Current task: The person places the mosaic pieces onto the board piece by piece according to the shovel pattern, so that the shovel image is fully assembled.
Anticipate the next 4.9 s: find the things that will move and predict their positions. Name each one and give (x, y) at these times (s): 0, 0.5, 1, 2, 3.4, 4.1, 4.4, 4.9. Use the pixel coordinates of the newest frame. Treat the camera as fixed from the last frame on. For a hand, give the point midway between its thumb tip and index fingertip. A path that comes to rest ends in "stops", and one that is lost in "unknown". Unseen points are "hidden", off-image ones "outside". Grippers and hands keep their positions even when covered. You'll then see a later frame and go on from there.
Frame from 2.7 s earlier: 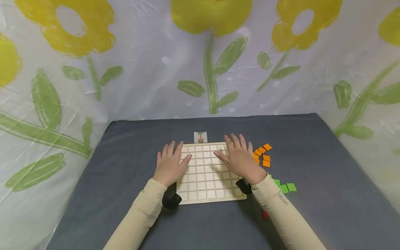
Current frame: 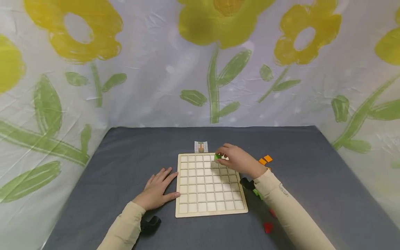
green square tile: (218, 157) (200, 155) (199, 157) stops
green square tile: (285, 202) (285, 202) (285, 202) hidden (284, 202) (282, 197) (267, 183) (237, 169)
right hand: (212, 159) (194, 158) (192, 159) (215, 162) (270, 199) (272, 196) (257, 183) (229, 171)

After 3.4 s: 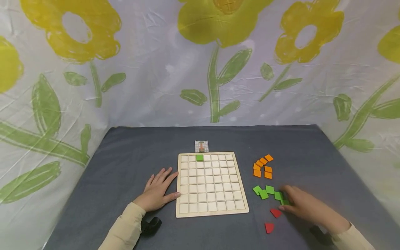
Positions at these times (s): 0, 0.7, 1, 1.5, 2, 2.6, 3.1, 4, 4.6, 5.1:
green square tile: (285, 202) (284, 197) (268, 183) (237, 169) (222, 159) (210, 156) (206, 160) stops
right hand: (271, 199) (273, 196) (258, 183) (230, 171) (214, 162) (203, 159) (200, 163) (200, 161) stops

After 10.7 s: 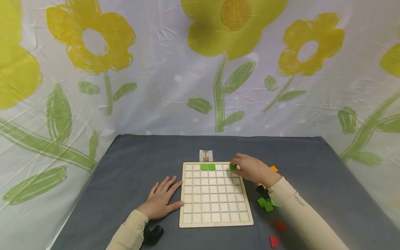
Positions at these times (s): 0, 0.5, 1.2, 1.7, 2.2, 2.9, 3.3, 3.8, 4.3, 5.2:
green square tile: (233, 167) (223, 165) (221, 167) stops
right hand: (226, 169) (217, 168) (214, 168) (215, 167) (214, 168) (213, 167) (227, 163) (248, 175) (263, 183) (264, 179)

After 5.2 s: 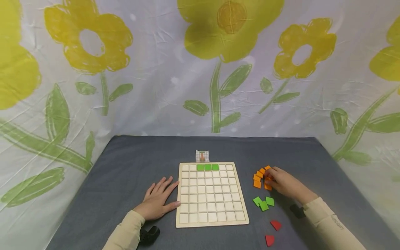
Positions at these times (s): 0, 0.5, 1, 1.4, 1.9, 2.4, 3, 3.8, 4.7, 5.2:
orange square tile: (267, 179) (259, 173) (243, 168) (228, 166) (215, 166) (210, 170) (209, 172) stops
right hand: (259, 179) (249, 176) (234, 172) (221, 169) (209, 170) (203, 174) (202, 175) (201, 175) (201, 175) (227, 168)

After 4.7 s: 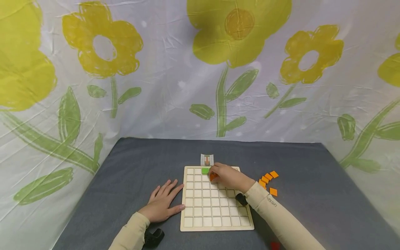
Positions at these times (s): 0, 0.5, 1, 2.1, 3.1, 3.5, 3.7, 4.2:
orange square tile: (274, 174) (274, 174) hidden (271, 178) (266, 171) (260, 169) (257, 169) (248, 166)
right hand: (206, 178) (232, 172) (256, 173) (260, 178) (256, 170) (251, 169) (248, 169) (238, 168)

